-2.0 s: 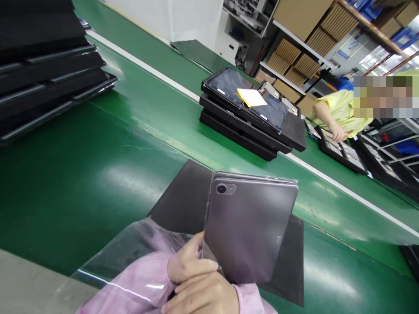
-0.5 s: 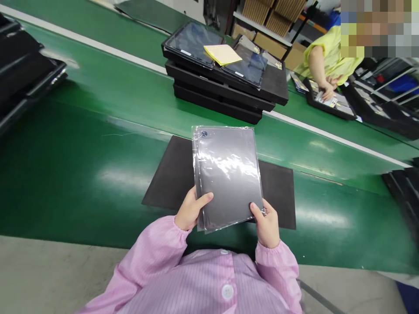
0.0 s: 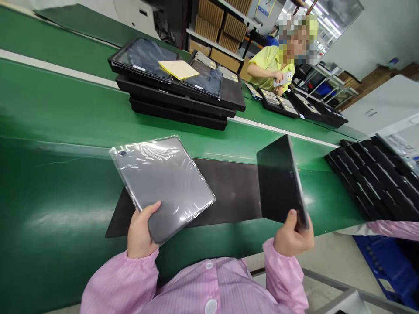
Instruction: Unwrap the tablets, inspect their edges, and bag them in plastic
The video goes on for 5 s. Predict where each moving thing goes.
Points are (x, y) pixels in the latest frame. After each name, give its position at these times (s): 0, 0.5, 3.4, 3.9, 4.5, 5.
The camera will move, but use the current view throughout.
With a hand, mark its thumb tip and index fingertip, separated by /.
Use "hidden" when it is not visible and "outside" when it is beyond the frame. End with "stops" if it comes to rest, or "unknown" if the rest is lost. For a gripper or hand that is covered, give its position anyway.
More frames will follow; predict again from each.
grey tablet in plastic wrap: (282, 183) (250, 183) (257, 177) stops
grey tablet in plastic wrap: (162, 186) hidden hidden (201, 198) (212, 199) (234, 187)
right hand: (288, 208)/(292, 205) (244, 212)/(237, 201) outside/(246, 287) (246, 175)/(246, 167) (230, 191)/(223, 191) (241, 180)/(238, 180)

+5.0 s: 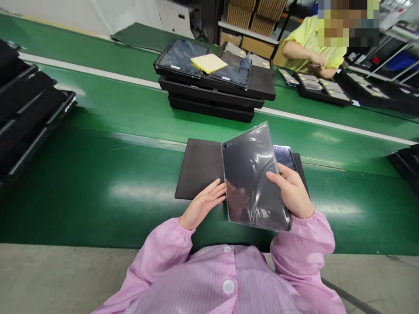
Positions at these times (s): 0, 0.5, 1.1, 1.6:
grey tablet in plastic wrap: (285, 157) (285, 157) (292, 176) (349, 219)
grey tablet in plastic wrap: (255, 179) (218, 174) (215, 171) (268, 170)
black foam tray: (209, 170) (209, 170) (241, 174) (289, 192)
left hand: (215, 197)/(223, 180) (208, 183)/(204, 174) (199, 179)/(174, 172) (234, 169)/(232, 149)
right hand: (264, 172)/(260, 172) (274, 167)/(271, 159) (292, 180)/(292, 181) (336, 230)/(329, 229)

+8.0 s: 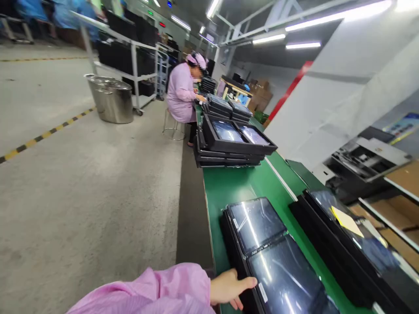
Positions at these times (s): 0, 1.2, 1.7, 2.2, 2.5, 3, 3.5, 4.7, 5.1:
black foam tray: (238, 266) outside outside outside outside stops
grey tablet in plastic wrap: (255, 223) (260, 232) (282, 245) (260, 253) (273, 257) (276, 257) (275, 261) (261, 260) (270, 260)
grey tablet in plastic wrap: (286, 279) (293, 300) outside outside outside stops
clear plastic film: (255, 223) (253, 229) (280, 244) (259, 253) (273, 257) (272, 262) (288, 275) (288, 293) (288, 288)
left hand: (259, 279)/(249, 287) (245, 217)/(244, 213) unknown

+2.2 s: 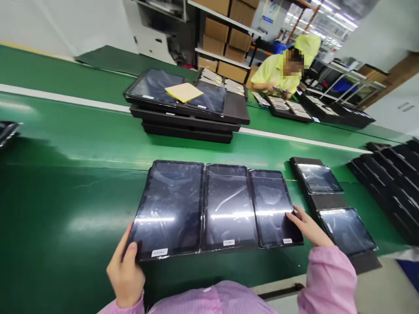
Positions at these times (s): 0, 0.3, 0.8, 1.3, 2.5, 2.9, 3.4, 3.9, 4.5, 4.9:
black foam tray: (226, 251) (219, 258) stops
grey tablet in plastic wrap: (170, 208) (173, 208) (171, 212) (173, 215) (170, 222) (174, 212) (174, 208) (171, 206) (171, 206) (167, 211)
grey tablet in plastic wrap: (229, 206) (222, 212) stops
clear plastic film: (170, 208) (173, 208) (175, 213) (185, 217) (194, 229) (193, 222) (171, 205) (161, 202) (114, 158) (125, 165)
right hand: (283, 207)/(284, 198) (224, 178)/(223, 166) (196, 167)/(196, 170) (202, 173)/(214, 176) (216, 181)/(219, 178) (207, 181)/(210, 180) (187, 164)/(195, 162) (163, 152)/(161, 148) (183, 146)/(177, 143) (179, 145)/(174, 144)

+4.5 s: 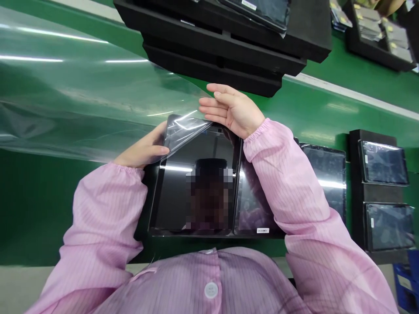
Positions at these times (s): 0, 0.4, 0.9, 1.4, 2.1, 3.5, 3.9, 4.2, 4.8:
grey tablet in plastic wrap: (196, 177) (192, 181) (193, 184) (176, 211) (159, 213) (187, 223) (180, 218) (179, 214) (183, 212)
clear plastic film: (111, 100) (134, 116) (197, 193) (169, 196) (156, 191) (175, 199) (173, 195) stops
left hand: (178, 145)/(184, 121) (177, 146)/(181, 124) (176, 146)/(179, 118) (127, 111)/(116, 101) (83, 98)/(20, 90) (128, 116)/(98, 102) (113, 111)/(73, 75) (116, 113)/(78, 97) (123, 115)/(89, 99)
right hand: (213, 91)/(203, 86) (207, 89)/(200, 87) (217, 105)/(231, 112) unknown

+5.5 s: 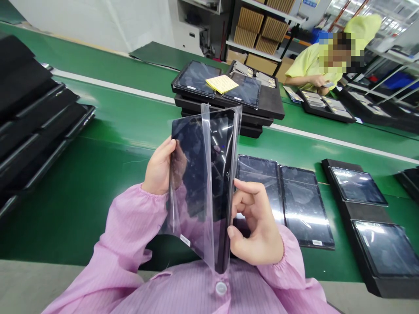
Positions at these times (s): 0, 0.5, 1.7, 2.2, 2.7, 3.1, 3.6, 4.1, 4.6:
grey tablet in plastic wrap: (203, 185) (206, 188) (209, 193) (206, 187) (210, 199) (211, 203) (208, 202) (208, 205) (204, 204)
clear plastic film: (192, 188) (193, 191) (196, 194) (194, 189) (197, 198) (197, 199) (195, 200) (195, 201) (192, 201)
left hand: (178, 140)/(175, 135) (182, 144)/(182, 137) (186, 145)/(184, 142) (182, 143)/(180, 140) (191, 148)/(193, 144) (190, 147)/(191, 144) (185, 145)/(184, 140) (187, 146)/(183, 141) (181, 143)/(180, 131)
right hand: (229, 227)/(235, 185) (228, 236)/(236, 187) (230, 228)/(238, 188) (232, 223)/(238, 184) (233, 208)/(240, 194) (232, 215)/(239, 197) (227, 223)/(237, 201) (225, 229)/(237, 197) (222, 237)/(234, 199)

